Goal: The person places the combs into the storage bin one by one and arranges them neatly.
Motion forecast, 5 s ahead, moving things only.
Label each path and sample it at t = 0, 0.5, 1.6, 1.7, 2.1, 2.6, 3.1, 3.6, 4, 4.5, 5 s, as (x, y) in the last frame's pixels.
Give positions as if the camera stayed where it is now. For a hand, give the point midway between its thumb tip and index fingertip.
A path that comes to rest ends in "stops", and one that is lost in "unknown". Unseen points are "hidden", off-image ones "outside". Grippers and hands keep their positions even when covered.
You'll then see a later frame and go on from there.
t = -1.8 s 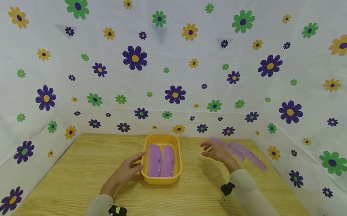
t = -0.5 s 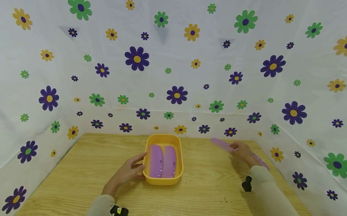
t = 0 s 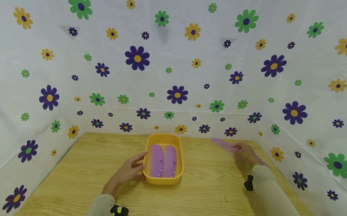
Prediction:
translucent purple comb: (229, 147) (229, 148) (227, 151) (227, 151) (226, 152) (225, 153) (223, 153) (220, 150) (214, 148) (208, 146) (202, 146)
right hand: (233, 148) (236, 150) (233, 152) (233, 153) (233, 153) (230, 154) (228, 154) (224, 152) (218, 149) (212, 148) (206, 148)

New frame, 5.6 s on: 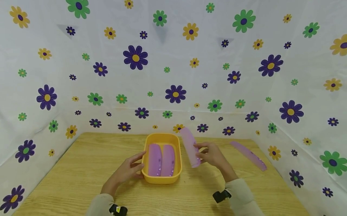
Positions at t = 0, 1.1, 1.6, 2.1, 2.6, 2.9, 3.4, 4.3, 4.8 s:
translucent purple comb: (191, 147) (181, 150) (177, 152) (174, 155) (170, 157) (168, 158) stops
right hand: (196, 149) (186, 151) (180, 153) (176, 155) (171, 157) (170, 158) (169, 159) (169, 162) (172, 161)

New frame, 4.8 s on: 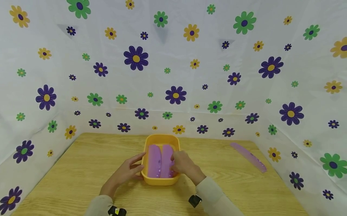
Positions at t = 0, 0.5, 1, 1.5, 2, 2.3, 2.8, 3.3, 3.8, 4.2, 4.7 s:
right hand: (172, 162) (172, 161) (172, 161) (172, 160) (179, 156) (187, 154) (196, 155) (200, 155) (208, 154) (217, 153) (226, 150)

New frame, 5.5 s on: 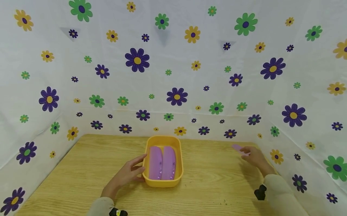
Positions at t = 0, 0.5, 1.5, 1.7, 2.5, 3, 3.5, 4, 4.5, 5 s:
translucent purple comb: (250, 156) (251, 157) (251, 157) (251, 158) (249, 162) (247, 164) (243, 164) (240, 162) (238, 159) (234, 156)
right hand: (240, 152) (246, 154) (251, 155) (251, 155) (249, 158) (248, 157) (245, 157) (242, 156) (240, 153) (236, 151)

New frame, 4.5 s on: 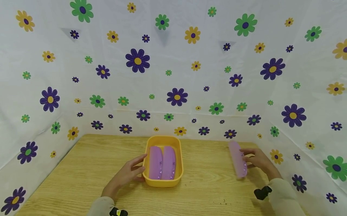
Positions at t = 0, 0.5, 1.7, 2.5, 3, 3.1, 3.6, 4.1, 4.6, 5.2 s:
translucent purple comb: (237, 159) (233, 156) (220, 153) (212, 151) (206, 150) (205, 149) (199, 150) (192, 152) (185, 154) (181, 154)
right hand: (240, 153) (236, 151) (222, 147) (214, 146) (210, 144) (208, 144) (202, 144) (196, 145) (190, 147) (185, 148)

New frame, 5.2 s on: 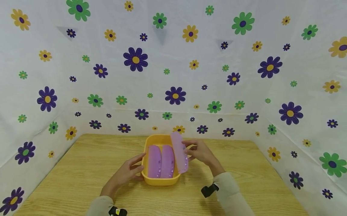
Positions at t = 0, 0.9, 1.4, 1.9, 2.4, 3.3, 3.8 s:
translucent purple comb: (179, 152) (168, 157) (163, 159) (158, 160) (156, 160) stops
right hand: (184, 146) (172, 151) (167, 154) (163, 155) (161, 156) (162, 160) (164, 157)

